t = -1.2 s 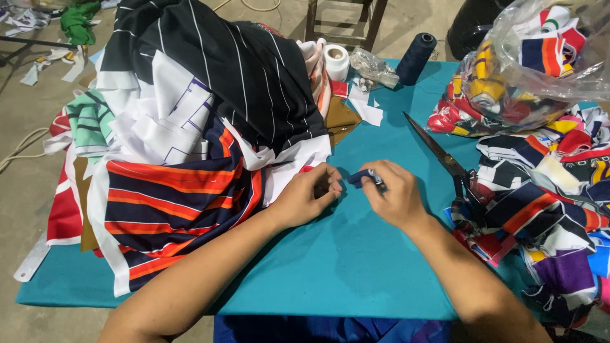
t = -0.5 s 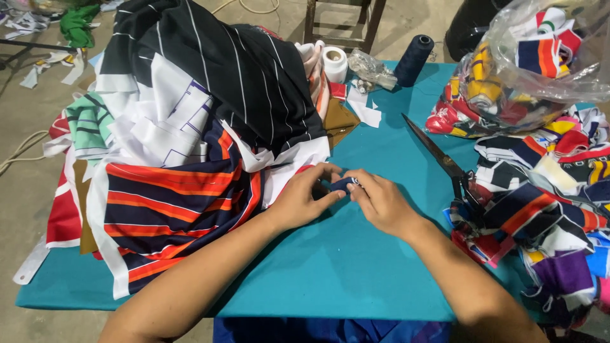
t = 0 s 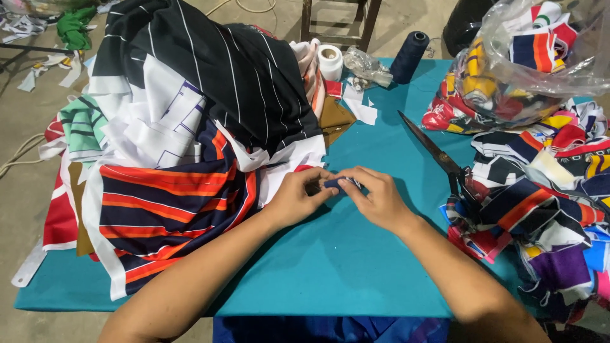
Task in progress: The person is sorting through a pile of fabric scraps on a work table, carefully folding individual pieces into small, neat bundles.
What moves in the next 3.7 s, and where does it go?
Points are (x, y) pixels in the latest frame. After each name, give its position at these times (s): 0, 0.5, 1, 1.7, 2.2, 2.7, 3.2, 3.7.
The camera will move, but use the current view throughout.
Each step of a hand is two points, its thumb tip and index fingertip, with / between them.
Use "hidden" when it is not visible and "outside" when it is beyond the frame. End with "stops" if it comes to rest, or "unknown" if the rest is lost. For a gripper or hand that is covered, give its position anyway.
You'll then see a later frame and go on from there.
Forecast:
small navy fabric piece with white edge: (337, 183) (346, 175) (373, 162) (377, 180) (361, 158) (350, 161) (358, 162) (388, 188)
left hand: (335, 192)/(337, 183) (342, 184)/(341, 182) (372, 170)/(376, 167) (381, 196)/(380, 159) (359, 168)/(357, 156) (363, 160)/(359, 151) (359, 158)/(357, 149) (351, 145)/(357, 150)
right hand: (338, 179)/(332, 176) (355, 170)/(345, 165) (381, 154)/(368, 155) (375, 173)/(361, 147) (367, 160)/(371, 143) (356, 172)/(352, 165) (365, 160)/(363, 157) (410, 180)/(416, 188)

